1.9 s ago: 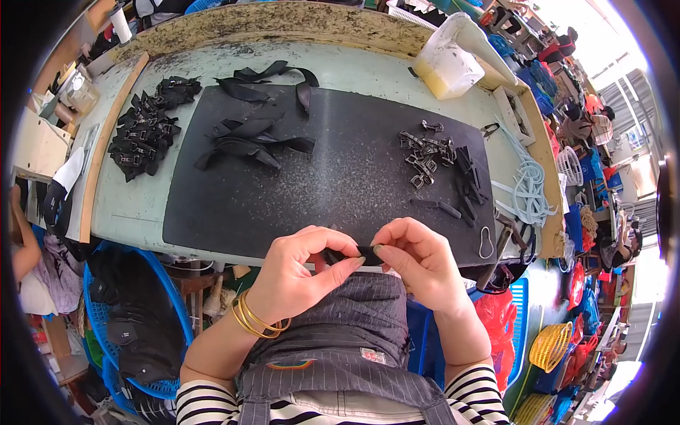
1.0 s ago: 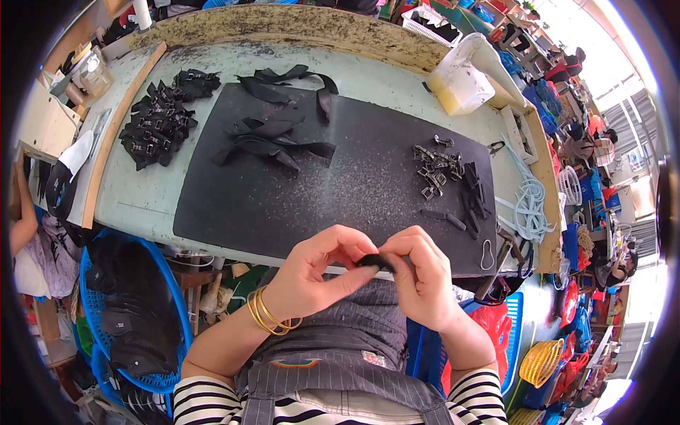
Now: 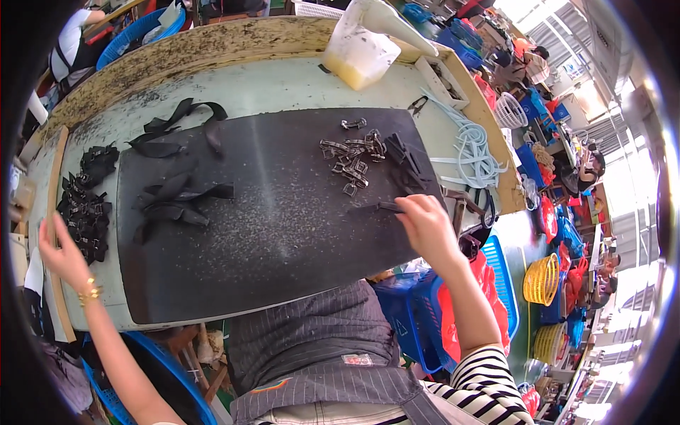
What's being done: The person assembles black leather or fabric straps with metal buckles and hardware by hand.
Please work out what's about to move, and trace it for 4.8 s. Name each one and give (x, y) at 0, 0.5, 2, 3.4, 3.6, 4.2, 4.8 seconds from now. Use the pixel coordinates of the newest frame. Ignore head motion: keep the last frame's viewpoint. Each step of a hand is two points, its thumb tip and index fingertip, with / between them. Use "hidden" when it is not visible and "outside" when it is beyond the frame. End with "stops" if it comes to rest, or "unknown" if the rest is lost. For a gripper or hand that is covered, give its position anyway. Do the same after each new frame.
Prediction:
black strap: (212, 191) (212, 191) (212, 191) (220, 186) (261, 197) (295, 277) (321, 286)
metal buckle: (352, 187) (352, 187) (305, 222) (218, 263) (230, 267) (294, 290) (317, 295)
short black loop strip: (391, 207) (380, 224) (384, 233) (209, 262) (223, 267) (295, 295) hidden
left hand: (56, 218)/(45, 221) (371, 240)/(372, 231) (300, 212)/(301, 196) (229, 271)/(221, 256) (242, 275)/(236, 257) (298, 296)/(292, 280) (314, 300)/(313, 288)
right hand: (404, 218)/(401, 203) (382, 238)/(381, 227) (391, 239)/(387, 224) (249, 188)/(247, 180) (296, 203)/(293, 192) (337, 266)/(334, 248) (335, 283)/(324, 275)

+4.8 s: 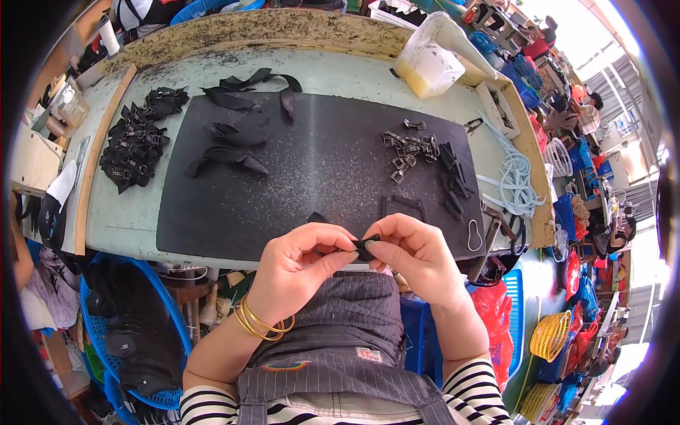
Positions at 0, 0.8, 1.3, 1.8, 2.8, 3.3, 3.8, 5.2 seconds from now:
black strap: (359, 249) (356, 250) (386, 264) (366, 261) (343, 237) (349, 241) (341, 256) (356, 253)
metal buckle: (356, 251) (363, 250) (383, 270) (361, 278) (341, 249) (345, 247) (355, 252) (368, 255)
short black loop strip: (422, 211) (422, 211) (422, 211) (425, 209) (364, 255) (349, 235) (357, 249) (372, 260)
left hand: (349, 261)/(351, 248) (362, 258)/(358, 245) (373, 283)/(371, 266) (356, 289)/(355, 276) (331, 248)/(327, 237) (343, 258)/(343, 242) (350, 263)/(347, 248) (362, 261)/(357, 249)
right hand: (373, 248)/(365, 239) (374, 252)/(373, 242) (401, 262)/(397, 257) (429, 218)/(434, 216) (378, 264)/(385, 259) (367, 269)/(362, 249) (370, 255)/(374, 246) (384, 266)/(385, 252)

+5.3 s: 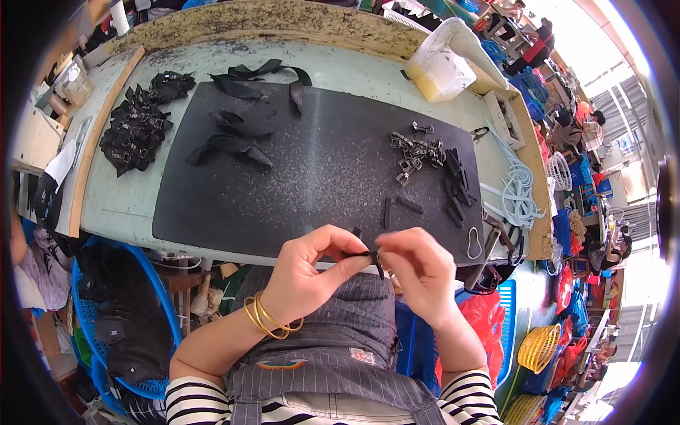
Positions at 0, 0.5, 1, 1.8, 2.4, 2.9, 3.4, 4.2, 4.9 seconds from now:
black strap: (363, 254) (345, 240) (114, 130) hidden hidden hidden hidden hidden hidden
metal buckle: (373, 256) (348, 239) hidden hidden hidden hidden hidden hidden hidden
metal buckle: (404, 177) (404, 177) (404, 177) (404, 177) (404, 177) (404, 177) (410, 157) (349, 220) (357, 240)
short black loop strip: (409, 204) (409, 204) (404, 204) (395, 203) (397, 201) (448, 208) (446, 189) (364, 225) (393, 219)
left hand: (362, 263)/(359, 248) (342, 262)/(335, 240) (117, 129)/(105, 130) (382, 213)/(386, 199) (396, 207)/(398, 199) (399, 213)/(398, 204) (399, 168)/(401, 159) (343, 209)/(346, 190) (325, 239)/(329, 227)
right hand: (388, 256)/(387, 243) (361, 233)/(358, 231) (400, 183)/(399, 185) (398, 212)/(402, 204) (407, 213)/(408, 203) (451, 214)/(454, 209) (451, 201)/(456, 195) (361, 244)/(365, 234) (388, 233)/(395, 228)

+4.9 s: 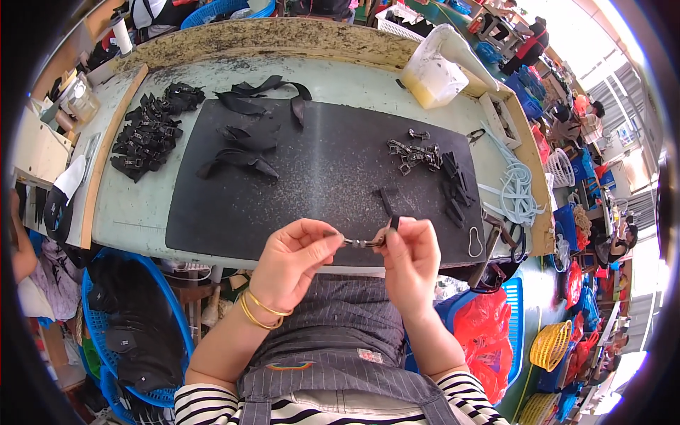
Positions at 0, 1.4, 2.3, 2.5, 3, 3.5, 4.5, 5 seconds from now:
black strap: (251, 142) (267, 149) (346, 234) (345, 233) (353, 239) (375, 266) (339, 238) (337, 219)
metal buckle: (361, 243) (266, 204) (349, 238) (350, 235) (363, 241) (382, 271) (348, 251) (334, 229)
short black loop strip: (394, 223) (267, 202) hidden hidden hidden hidden hidden hidden
short black loop strip: (386, 202) (386, 202) (386, 202) (386, 202) (386, 202) (386, 202) (355, 224) (342, 244)
left hand: (332, 243)/(335, 232) (261, 212)/(260, 198) (345, 253)/(343, 241) (351, 243)/(342, 232) (365, 251)/(358, 235) (372, 289)/(376, 273) (333, 236)/(329, 219) (328, 236)/(324, 224)
right hand: (390, 236)/(397, 231) (289, 159)/(287, 153) (362, 241)/(356, 232) (366, 244)/(362, 228) (377, 244)/(372, 237) (398, 256)/(400, 249) (354, 246)/(363, 233) (357, 259)/(362, 248)

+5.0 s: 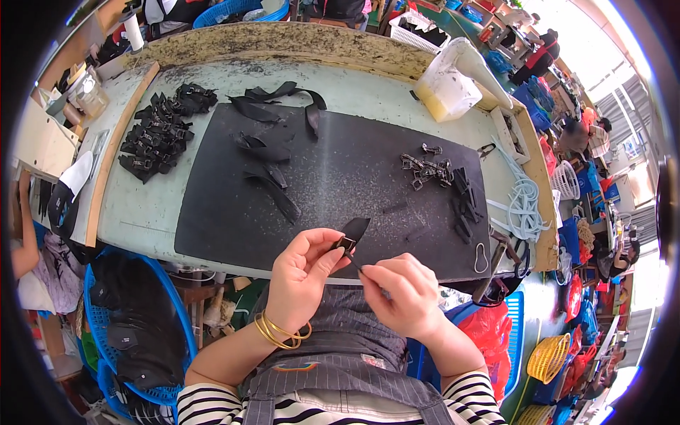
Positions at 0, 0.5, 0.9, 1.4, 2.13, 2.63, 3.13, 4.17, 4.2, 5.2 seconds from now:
black strap: (351, 236) (348, 253) (345, 259) (365, 264) (370, 261) (394, 248) (320, 242) hidden hidden hidden
metal buckle: (346, 245) (355, 255) (360, 256) (360, 268) hidden hidden hidden hidden hidden hidden
metal buckle: (418, 183) (418, 183) (418, 183) (418, 183) hidden hidden hidden (420, 180) (423, 179) (372, 229)
short black loop strip: (355, 262) (361, 247) (364, 252) hidden hidden hidden hidden hidden hidden hidden
left hand: (340, 252)/(337, 240) (347, 265)/(347, 247) (352, 268)/(354, 251) (351, 277)/(353, 266) (374, 267)/(372, 247) (381, 255)/(370, 248) (319, 240)/(309, 233) (360, 155)/(367, 148) (374, 164)/(384, 156) (345, 206)/(353, 204)
right hand: (368, 276)/(375, 267) (370, 265)/(372, 254) (373, 262)/(375, 256) (377, 255)/(373, 252) (395, 260)/(391, 253) (403, 243)/(399, 240) (351, 224)/(348, 227) (428, 195)/(432, 185) (421, 191)/(427, 179) (404, 214)/(401, 206)

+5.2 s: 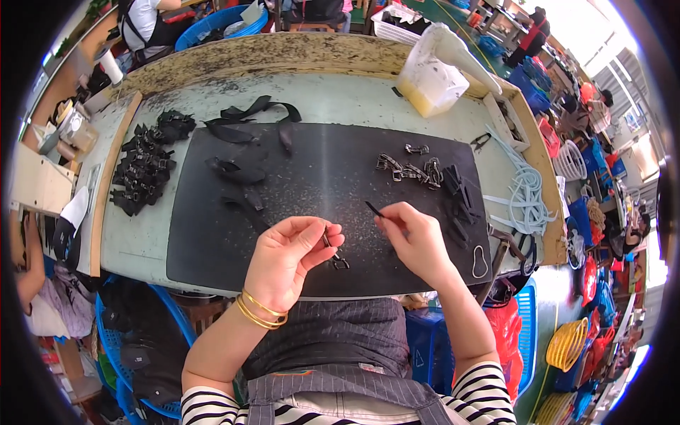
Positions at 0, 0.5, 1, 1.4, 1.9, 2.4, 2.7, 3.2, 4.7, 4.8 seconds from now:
black strap: (251, 214) (251, 214) (251, 214) (251, 214) (250, 223) (324, 266) (336, 275) (339, 276) (351, 288) (351, 289)
metal buckle: (335, 253) (325, 256) (335, 255) (320, 268) (254, 268) (322, 282) (323, 285) (334, 286) hidden hidden
short black loop strip: (374, 209) (334, 270) (337, 260) (327, 260) (265, 266) hidden hidden hidden hidden hidden
left hand: (315, 226)/(324, 223) (324, 260)/(321, 253) (329, 262)/(323, 251) (320, 280)/(315, 266) (254, 280)/(252, 264) (317, 294)/(321, 273) (321, 294)/(322, 273) (330, 296)/(331, 282) (349, 298)/(343, 284) (352, 302)/(345, 285)
right hand: (387, 224)/(384, 215) (346, 287)/(343, 282) (343, 281)/(337, 274) (339, 268)/(341, 259) (274, 231)/(271, 219) (353, 284)/(338, 262) (355, 280)/(357, 254) (356, 276)/(356, 262) (369, 289)/(360, 289) (368, 289)/(363, 287)

